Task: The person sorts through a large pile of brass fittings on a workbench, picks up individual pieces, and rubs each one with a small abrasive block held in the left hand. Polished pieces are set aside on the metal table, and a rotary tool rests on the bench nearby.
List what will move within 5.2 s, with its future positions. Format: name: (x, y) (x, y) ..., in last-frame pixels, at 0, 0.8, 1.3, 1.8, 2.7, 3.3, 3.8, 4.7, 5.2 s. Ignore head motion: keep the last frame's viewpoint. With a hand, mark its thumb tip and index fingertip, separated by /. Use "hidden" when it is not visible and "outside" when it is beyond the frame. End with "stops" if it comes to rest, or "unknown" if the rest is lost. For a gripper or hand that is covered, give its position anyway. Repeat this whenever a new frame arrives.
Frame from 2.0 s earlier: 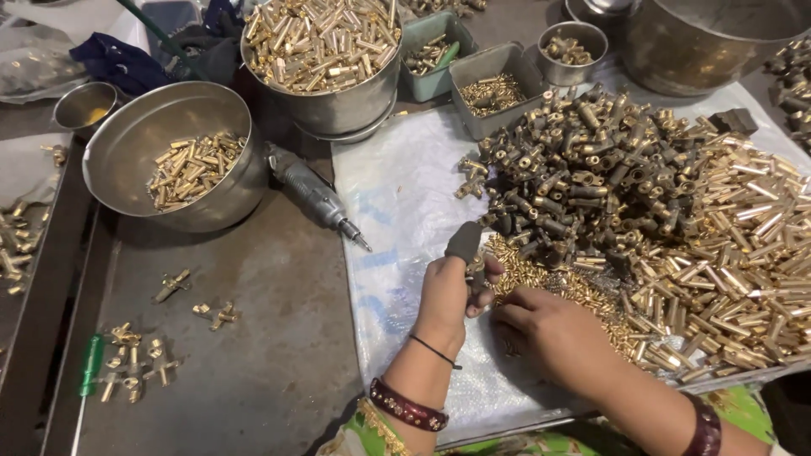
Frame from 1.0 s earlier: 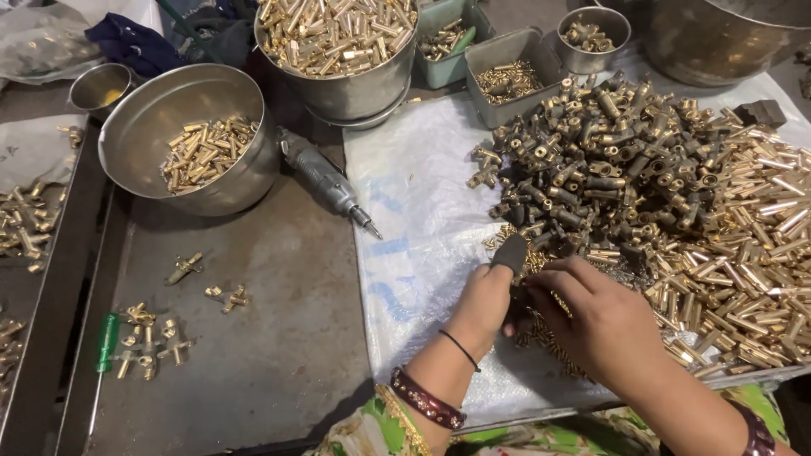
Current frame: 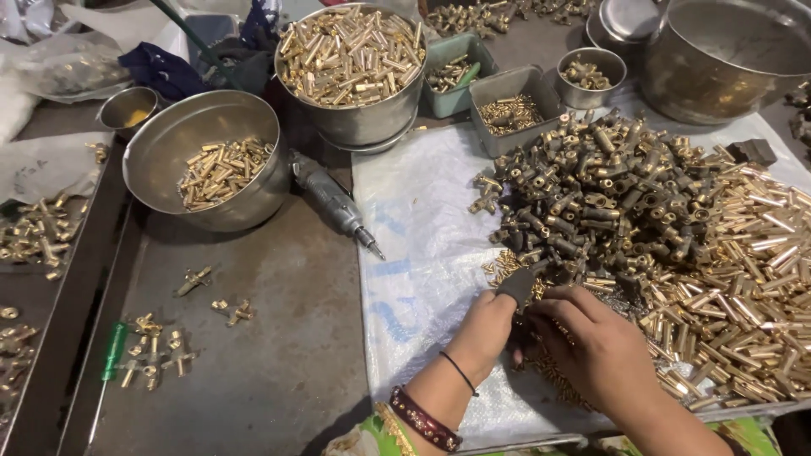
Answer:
dark abrasive block: (516, 286) (526, 293) (505, 285) (545, 309) (547, 322) (538, 324) (553, 346) (520, 296) (528, 300)
dark brass fitting: hidden hidden hidden (551, 279) (534, 305) (525, 305) (544, 323) (507, 281) (514, 287)
left hand: (518, 288)/(534, 309) (522, 301)/(534, 315) (507, 285)/(531, 293) (544, 310)/(557, 284) (542, 326)/(563, 299) (532, 327)/(549, 307) (554, 342)/(564, 315) (516, 302)/(521, 274) (527, 305)/(528, 277)
right hand: (539, 329)/(537, 307) (544, 330)/(551, 313) (621, 261)/(633, 233) (583, 297)/(578, 267) (571, 324)/(571, 306) (597, 311)/(588, 295) (578, 326)/(572, 313) (671, 358)/(689, 334) (673, 351)/(684, 328)

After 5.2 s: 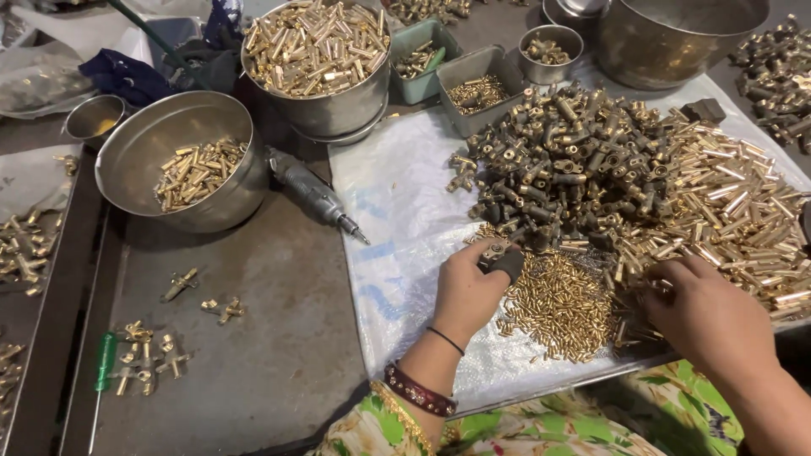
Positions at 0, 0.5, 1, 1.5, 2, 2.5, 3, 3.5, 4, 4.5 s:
dark abrasive block: (508, 265) (510, 268) (539, 303) (542, 310) (500, 253) (468, 233) (459, 236) (482, 248) (493, 250) (483, 242)
dark brass fitting: (494, 253) (499, 257) (529, 285) (531, 290) (503, 277) (472, 264) (470, 268) (486, 284) (498, 286) hidden
left hand: (507, 268)/(506, 244) (508, 274)/(508, 242) (526, 307)/(537, 280) (533, 312)/(549, 297) (510, 256)/(522, 277) (468, 237)/(485, 253) (465, 226)/(488, 262) (480, 252)/(490, 269) (492, 247)/(509, 268) (483, 241)/(498, 251)
right hand: (646, 298)/(654, 276) (623, 268)/(645, 259) (572, 266)/(560, 253) (558, 276)/(550, 264) (563, 258)/(560, 241) (516, 304)/(498, 290) (507, 292)/(507, 273) (502, 277)/(504, 265) (530, 253)/(539, 244) (534, 259)/(527, 230)

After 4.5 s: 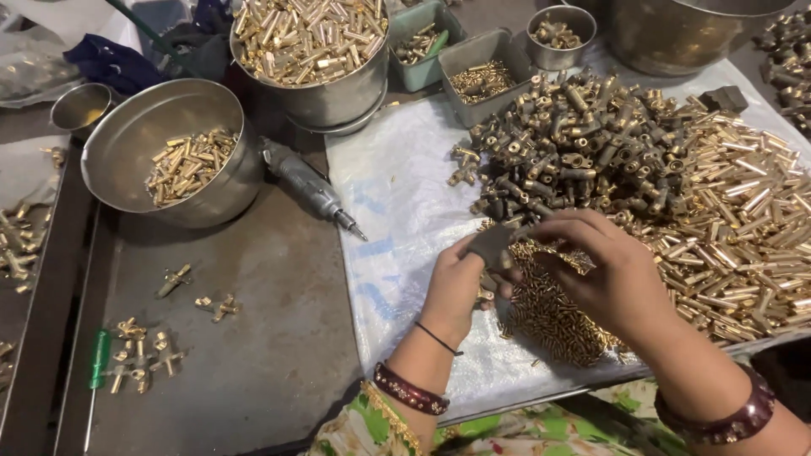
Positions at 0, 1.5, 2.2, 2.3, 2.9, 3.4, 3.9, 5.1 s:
dark abrasive block: (490, 243) (533, 296) (518, 273) (519, 274) (527, 278) (542, 298) (535, 282) (478, 239)
dark brass fitting: (522, 233) (521, 273) (505, 259) (507, 259) (512, 266) (534, 274) (524, 311) (485, 275)
left hand: (491, 242)/(506, 252) (531, 293)/(540, 266) (521, 272)/(525, 259) (523, 274)/(524, 260) (521, 285)/(528, 269) (534, 300)/(544, 269) (541, 286)/(552, 298) (483, 234)/(508, 265)
right hand: (546, 264)/(538, 233) (561, 288)/(550, 272) (593, 252)/(592, 250) (589, 251)/(584, 241) (574, 259)/(583, 233) (573, 261)/(568, 248) (552, 297)/(547, 276) (516, 311)/(525, 301)

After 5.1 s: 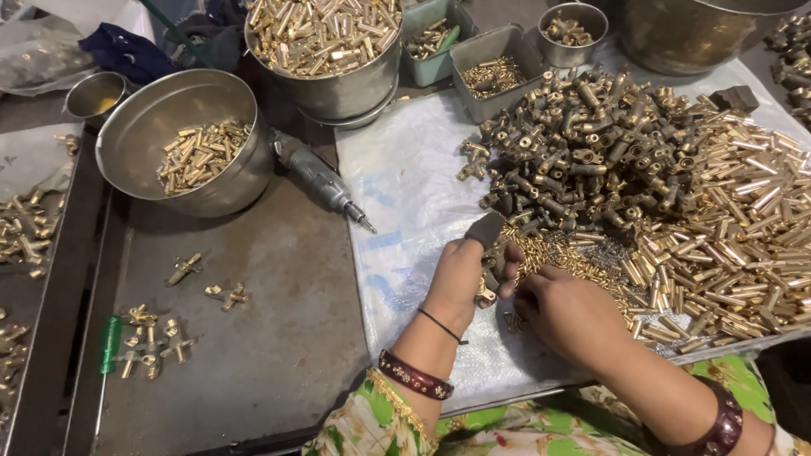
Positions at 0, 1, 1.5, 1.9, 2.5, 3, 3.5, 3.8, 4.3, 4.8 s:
dark abrasive block: (484, 231) (499, 240) (424, 227) (456, 237) (519, 258) (546, 278) (534, 264) (562, 298) (566, 299) (563, 290)
dark brass fitting: (490, 266) (504, 276) hidden hidden hidden hidden hidden hidden hidden hidden
dark brass fitting: hidden hidden hidden hidden hidden (538, 251) (520, 249) (548, 276) (556, 276) (554, 269)
left hand: (490, 225)/(514, 256) (501, 236)/(519, 260) (423, 241)/(435, 232) (284, 269)/(260, 241) (524, 266)/(539, 245) (546, 278)/(546, 244) (531, 265)/(537, 245) (556, 297)/(572, 266) (558, 305)/(584, 275) (558, 297)/(582, 266)
right hand: (520, 303)/(529, 293) (523, 269)/(529, 252) (590, 264)/(590, 244) (658, 274)/(660, 268) (632, 248)/(648, 227) (585, 248)/(585, 222) (575, 332)/(552, 296) (591, 277)/(584, 259) (668, 240)/(665, 224) (667, 266)/(672, 241)

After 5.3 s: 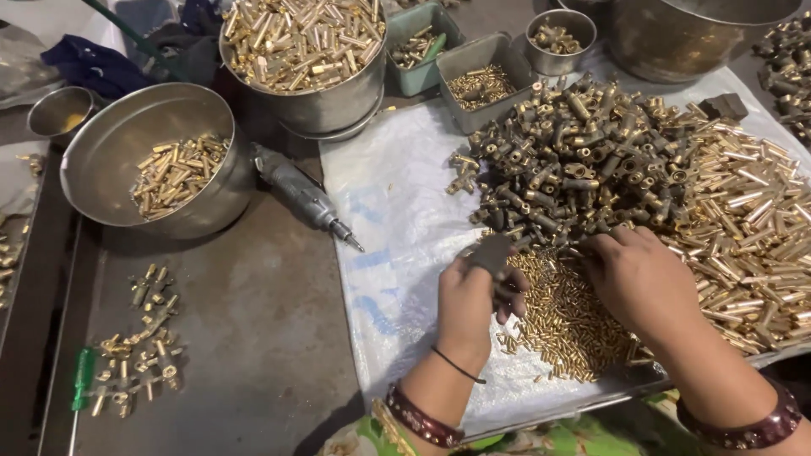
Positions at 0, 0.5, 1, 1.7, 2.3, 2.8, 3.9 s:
dark abrasive block: (490, 256) (497, 265) (544, 310) (552, 313) (540, 302) (550, 310) (490, 249)
dark brass fitting: hidden (488, 246) (533, 290) (544, 292) (532, 285) (538, 288) (496, 280)
left hand: (490, 245)/(509, 248) (502, 260)/(508, 246) (537, 313)/(549, 288) (543, 321)/(567, 283) (532, 308)/(544, 271) (542, 316)/(550, 283) (501, 248)/(519, 267)
right hand: (587, 265)/(590, 249) (559, 320)/(541, 292) (572, 290)/(564, 269) (582, 262)/(585, 247) (569, 293)/(573, 279) (598, 260)/(590, 242) (570, 293)/(561, 276)

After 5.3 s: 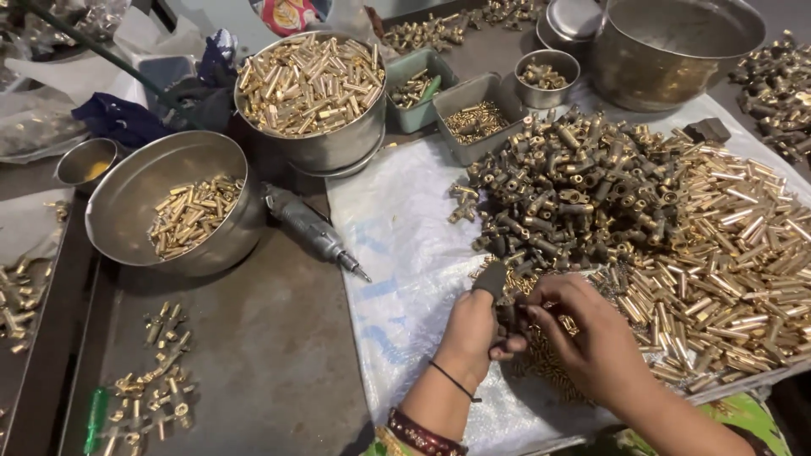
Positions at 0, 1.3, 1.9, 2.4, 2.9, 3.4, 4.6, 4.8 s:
dark abrasive block: (489, 281) (532, 313) (526, 309) (552, 344) (540, 319) (542, 326) (549, 339) (549, 342)
dark brass fitting: hidden (552, 269) (513, 295) (540, 323) (529, 302) (530, 310) (541, 319) (542, 322)
left hand: (494, 267)/(517, 302) (524, 312)/(542, 288) (523, 314)/(530, 298) (556, 340)/(559, 323) (549, 319)/(556, 305) (544, 327)/(553, 309) (546, 340)/(554, 316) (545, 343)/(557, 323)
right hand: (538, 315)/(539, 294) (584, 274)/(578, 243) (582, 327)/(563, 298) (567, 321)/(558, 308) (625, 275)/(627, 258) (618, 299)/(618, 274) (577, 297)/(572, 286) (579, 302)/(571, 289)

